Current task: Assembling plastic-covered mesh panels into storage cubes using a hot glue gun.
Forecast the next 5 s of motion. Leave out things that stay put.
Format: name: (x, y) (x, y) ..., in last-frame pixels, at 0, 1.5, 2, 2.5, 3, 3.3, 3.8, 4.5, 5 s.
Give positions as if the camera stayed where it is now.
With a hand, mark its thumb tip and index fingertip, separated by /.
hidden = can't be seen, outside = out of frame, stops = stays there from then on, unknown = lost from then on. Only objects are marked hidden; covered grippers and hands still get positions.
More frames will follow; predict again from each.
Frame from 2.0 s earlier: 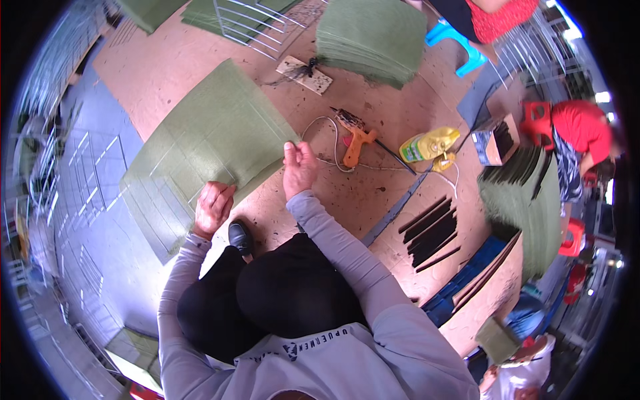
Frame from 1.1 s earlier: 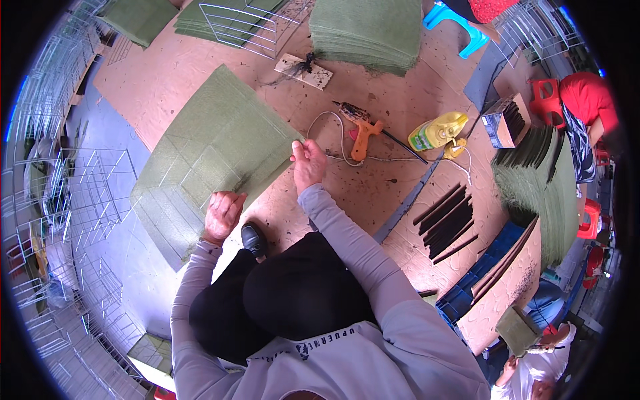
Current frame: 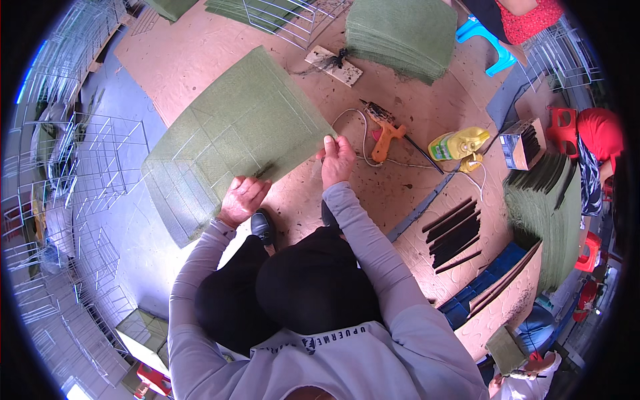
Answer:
left hand: (260, 198)/(269, 182) (265, 187)/(263, 184) (267, 187)/(264, 185) (268, 184)/(267, 186) (262, 181)/(262, 184) (257, 194)/(257, 182) (257, 191)/(255, 193) stops
right hand: (326, 135)/(326, 140) (309, 142)/(310, 141) (305, 143)/(304, 144) (291, 148)/(290, 151) (275, 157)/(276, 160) (278, 157)/(277, 159) (280, 160)/(279, 162) (267, 173)/(269, 176) (258, 180)/(264, 182)

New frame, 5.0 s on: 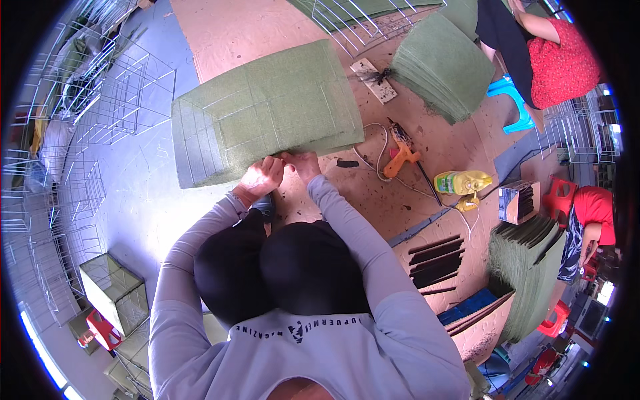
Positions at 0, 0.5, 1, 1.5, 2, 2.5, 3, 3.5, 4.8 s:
left hand: (278, 169)/(276, 168) (272, 168)/(270, 146) (280, 156)/(280, 128) (277, 156)/(279, 126) unknown
right hand: (280, 156)/(284, 161) (281, 155)/(281, 160) (283, 153)/(279, 156) (289, 150)/(287, 153) (297, 146)/(295, 151) (293, 146)/(292, 148) (294, 146)/(291, 148) (312, 140)/(310, 142) (325, 141)/(323, 141)

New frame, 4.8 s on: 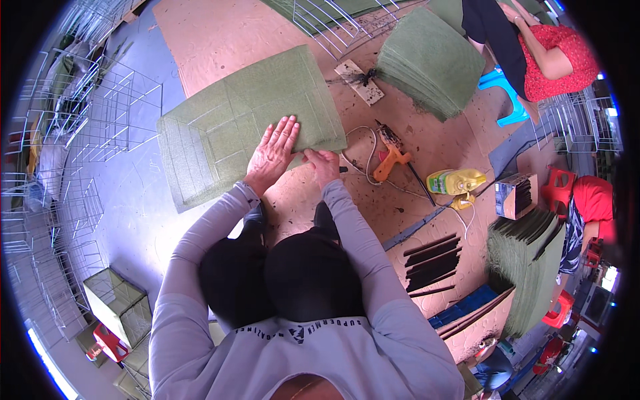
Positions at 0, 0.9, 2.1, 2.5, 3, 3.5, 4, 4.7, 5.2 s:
wire frame covered in green mesh: (251, 124) (249, 123) (252, 128) (253, 128) (252, 127) (237, 133) (261, 115) (251, 123) (252, 126)
left hand: (297, 155)/(296, 123) (306, 152)/(305, 119) (315, 148)/(314, 117) (322, 150)/(317, 116) (319, 148)/(320, 116) (288, 134)/(290, 111) (309, 127)/(312, 104) (320, 145)/(320, 116) (322, 145)/(322, 116)
right hand: (308, 150)/(306, 150) (319, 145)/(317, 146) (324, 145)/(322, 146) (326, 143)/(323, 146) (335, 145)/(333, 147) (304, 140)/(304, 139) (450, 310)/(448, 307) (331, 144)/(329, 145) (334, 141)/(333, 141)

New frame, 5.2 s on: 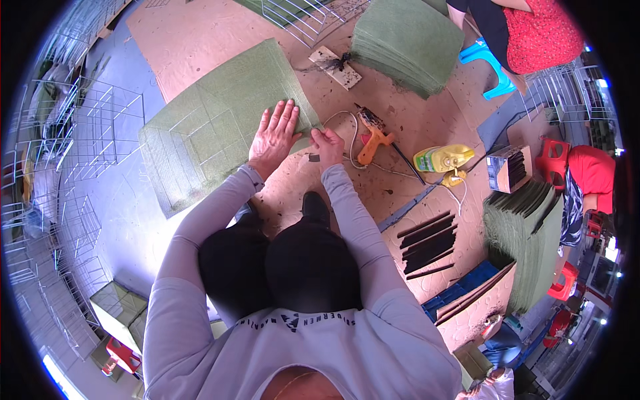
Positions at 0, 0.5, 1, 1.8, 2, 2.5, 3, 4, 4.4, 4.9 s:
wire frame covered in green mesh: (229, 125) (230, 125) (228, 127) (228, 127) (228, 126) (227, 128) (238, 118) (208, 127) (215, 127) (224, 129)
right hand: (312, 131)/(311, 131) (312, 131)/(311, 134) (316, 130)/(316, 129) (317, 135)/(323, 126) (310, 135)/(317, 119) (318, 130)/(319, 127) (453, 201)/(450, 200) (340, 211)/(340, 210) (351, 222)/(352, 219) (342, 214)/(347, 215)

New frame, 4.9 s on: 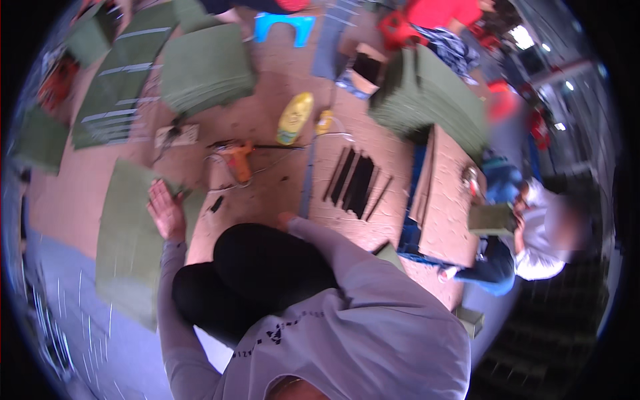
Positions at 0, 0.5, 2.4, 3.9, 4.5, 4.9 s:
left hand: (184, 189)/(165, 175) (175, 200)/(155, 187) unknown
right hand: (280, 224)/(285, 221) (307, 212)/(307, 216) (193, 182)/(193, 180) (196, 185)/(200, 183) (195, 179)/(192, 172) (190, 184)/(175, 185)

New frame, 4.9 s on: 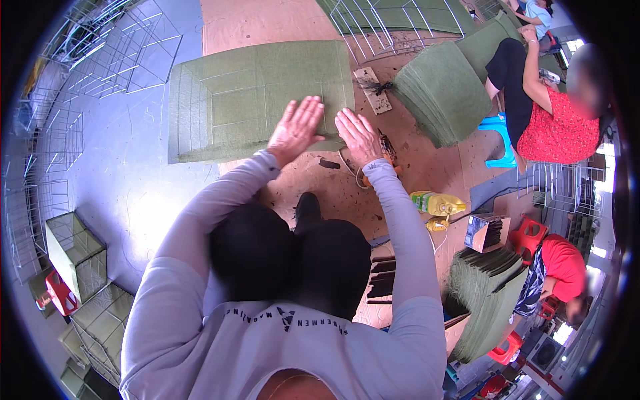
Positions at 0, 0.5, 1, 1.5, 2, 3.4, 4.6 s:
wire frame covered in green mesh: (260, 100) (262, 101) (258, 99) (260, 99) (259, 99) (268, 85) (268, 90)
orange hot glue gun: (390, 163) (390, 163) (390, 163) (390, 163) (390, 163) (390, 163) (407, 172)
left hand: (322, 138)/(319, 104) (300, 138)/(304, 111) (281, 142)/(283, 107) (281, 140)/(281, 111) (275, 143)/(268, 108) (239, 138)/(232, 109) (204, 128)/(204, 124)
right hand: (347, 134)/(339, 118) (312, 138)/(313, 113) (313, 134)/(309, 111) (284, 141)/(282, 113) (314, 138)/(316, 110) (353, 102)/(351, 83) (388, 178)/(391, 170)

